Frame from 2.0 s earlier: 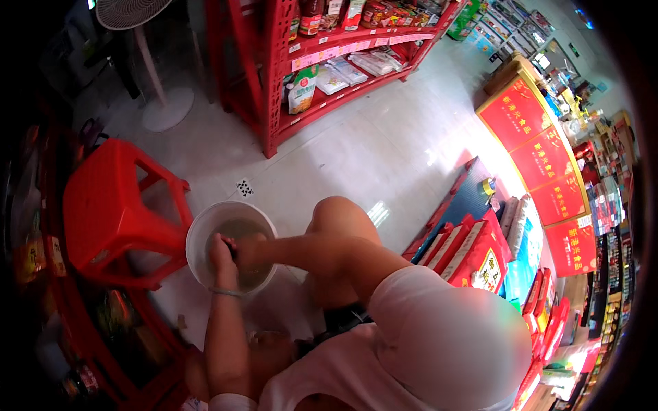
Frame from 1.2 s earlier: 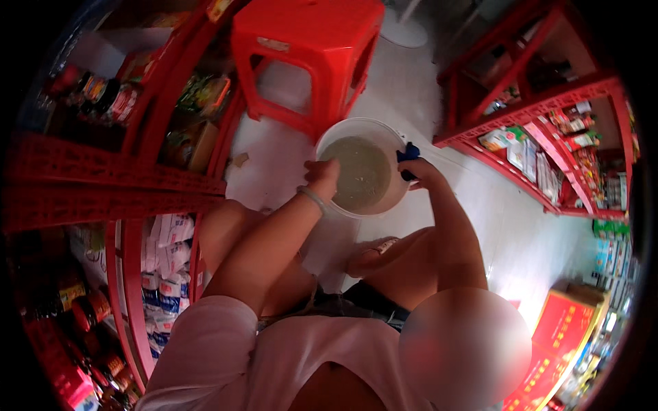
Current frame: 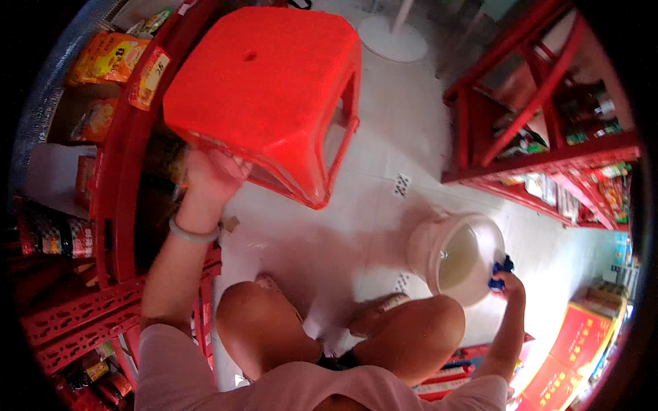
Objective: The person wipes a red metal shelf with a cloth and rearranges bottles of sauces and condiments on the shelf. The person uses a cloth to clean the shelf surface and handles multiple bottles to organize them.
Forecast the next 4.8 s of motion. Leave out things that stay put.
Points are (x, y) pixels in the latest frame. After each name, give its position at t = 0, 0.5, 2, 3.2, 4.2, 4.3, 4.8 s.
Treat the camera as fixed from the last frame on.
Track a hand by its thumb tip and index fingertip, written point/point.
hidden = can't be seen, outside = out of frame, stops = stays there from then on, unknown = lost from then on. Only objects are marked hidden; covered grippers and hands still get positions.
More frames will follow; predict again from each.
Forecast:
red plastic stool: (267, 98) (269, 115) (278, 193) (278, 193) (246, 279) (244, 284) (248, 355)
left hand: (203, 130)/(229, 120) (217, 159)/(236, 159) outside outside outside outside outside

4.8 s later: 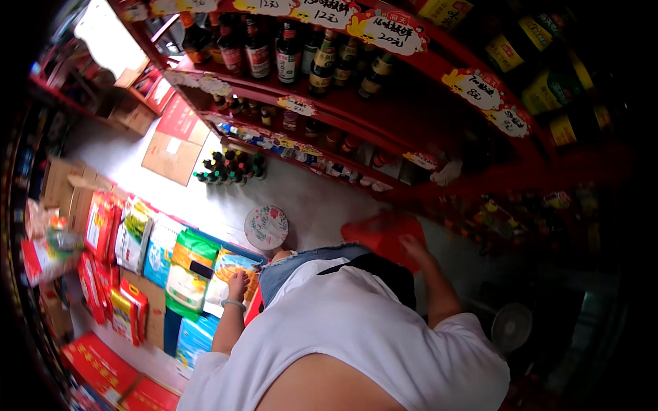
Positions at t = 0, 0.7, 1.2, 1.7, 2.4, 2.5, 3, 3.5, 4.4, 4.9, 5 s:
red plastic stool: (385, 238) (384, 240) (358, 238) (366, 237) (319, 233) (322, 235) (310, 225) (313, 224) hidden hidden hidden
grey-white rag: (447, 173) (447, 173) (447, 173) (447, 173) (462, 177) (464, 178) (473, 180) (452, 169) (404, 192) (422, 191) (419, 188)
left hand: (242, 270)/(245, 272) (214, 256)/(217, 257) (213, 270)/(215, 271) (217, 260)/(219, 261) (327, 239)/(331, 244) (332, 244)/(339, 249) (322, 226)/(320, 243) (311, 222)/(314, 231) (400, 196)/(399, 189) (413, 172)/(412, 163) (414, 170)/(415, 163)
right hand: (400, 239)/(399, 237) (379, 267)/(379, 267) (366, 244)/(365, 244) (412, 202)/(416, 196) (472, 161)/(477, 166) (475, 164)/(476, 167) (473, 164)/(476, 163) (455, 160)/(461, 158) (411, 203)/(410, 190) (437, 201)/(440, 193) (438, 201)/(441, 193)

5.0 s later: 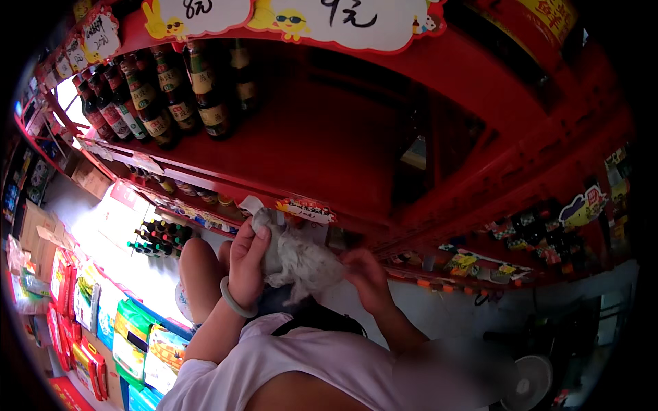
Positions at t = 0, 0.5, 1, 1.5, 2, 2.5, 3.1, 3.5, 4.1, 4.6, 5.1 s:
blue cloth: hidden hidden (410, 199) (415, 190) (419, 182) (457, 336) (457, 299) (446, 258) stops
grey-white rag: (295, 259) (212, 272) (166, 272) (155, 275) (160, 272) (186, 279) (205, 271) (220, 252) (316, 279) (330, 285) (303, 108)
dark soy sauce bottle with tan label: (207, 95) (207, 95) (207, 95) (207, 95) (207, 95) (207, 95) (207, 95) (207, 95) (207, 95) (212, 89) (269, 126)
left hand: (263, 230)/(273, 217) (184, 256)/(193, 242) (147, 263)/(155, 251) (138, 265)/(144, 256) (138, 263)/(145, 252) (160, 265)/(170, 253) (184, 255)/(196, 244) (200, 240)/(210, 222) (267, 253)/(259, 225) (233, 115)/(211, 99) (260, 153)/(254, 118)
right hand: (350, 274)/(353, 260) (454, 237)/(463, 231) (376, 197)/(396, 204) (425, 77)/(427, 67) (397, 187)/(404, 179) (493, 342)/(487, 319) (499, 305)/(496, 302) (497, 231)/(500, 224) (310, 271)/(295, 254) (316, 273)/(307, 258) (303, 93)/(298, 78)

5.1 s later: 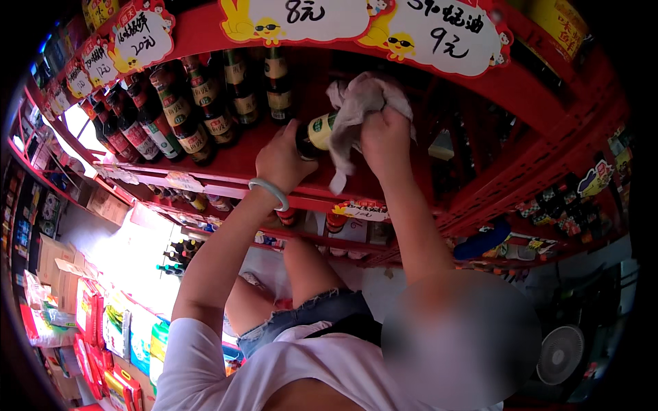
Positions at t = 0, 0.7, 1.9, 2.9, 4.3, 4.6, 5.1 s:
grey-white rag: (362, 115) (323, 100) (319, 139) (427, 298) (440, 277) (438, 277) (430, 278)
dark soy sauce bottle with tan label: (321, 134) (325, 140) (270, 113) (387, 106) hidden hidden (418, 93)
left hand: (312, 160)/(303, 126) (339, 162)/(323, 134) (231, 72)/(233, 80) (398, 63)/(396, 59) (387, 93)/(379, 72) (383, 96)/(375, 73) (299, 75)/(252, 65)
right hand: (367, 101)/(360, 87) (299, 84)/(308, 75) (309, 142)/(317, 131) (468, 289)/(442, 270) (464, 271)/(450, 259) (462, 271)/(450, 260) (448, 287)/(437, 264)

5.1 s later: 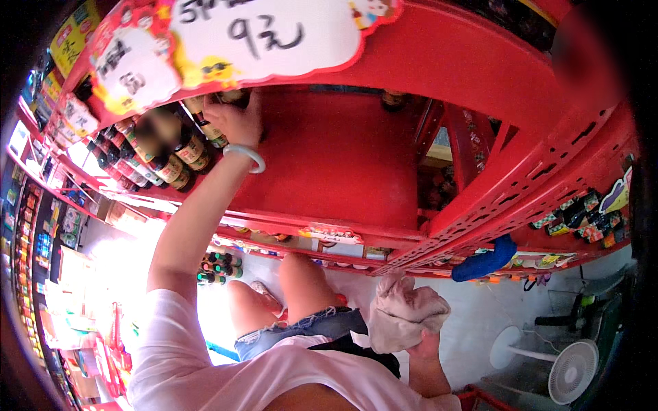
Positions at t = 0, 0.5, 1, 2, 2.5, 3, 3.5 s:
grey-white rag: (404, 312) (381, 257) (255, 98) (302, 165) (306, 165) (405, 312) (431, 311)
dark soy sauce bottle with tan label: (239, 108) (259, 127) (248, 151) (236, 136) (257, 115) (365, 111) (399, 117)
left hand: (263, 90)/(213, 89) (282, 123)/(261, 105) (288, 139)/(276, 105) (268, 71)/(259, 72) (232, 75)/(226, 54) (356, 61)/(348, 41) (383, 72)/(373, 51)
right hand: (423, 325)/(415, 296) (350, 254)/(350, 220) (231, 82)/(240, 57) (266, 169)/(280, 139) (296, 139)/(304, 132) (438, 309)/(421, 260) (462, 345)/(448, 297)

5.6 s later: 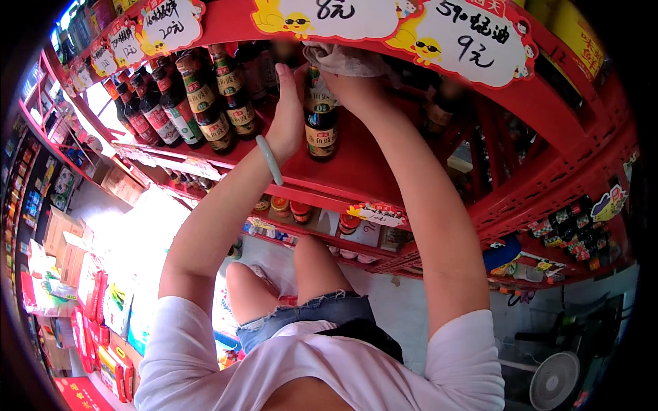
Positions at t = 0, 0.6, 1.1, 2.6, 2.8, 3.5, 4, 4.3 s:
grey-white rag: (344, 62) (358, 146) (331, 90) (445, 298) (441, 300) (447, 294) (449, 293) (445, 275)
dark soy sauce bottle with tan label: (321, 113) (317, 105) (316, 118) (438, 127) (447, 135) (447, 124) stops
dark soy sauce bottle with tan label: (296, 75) (296, 75) (296, 75) (296, 75) (296, 75) (296, 75) (268, 81) (302, 75)
left hand: (279, 63)/(316, 62) (290, 35)/(308, 38) (331, 40)/(332, 29) (443, 75)/(444, 72) (460, 91)/(458, 87) (425, 77)/(411, 55) (285, 62)/(264, 50) (310, 82)/(287, 65)
right hand: (320, 55)/(320, 33) (328, 161)/(337, 132) (290, 67)/(299, 65) (441, 300)/(454, 276) (440, 301)/(451, 281) (451, 295)/(458, 278) (445, 279)/(441, 262) (438, 248)/(429, 232)

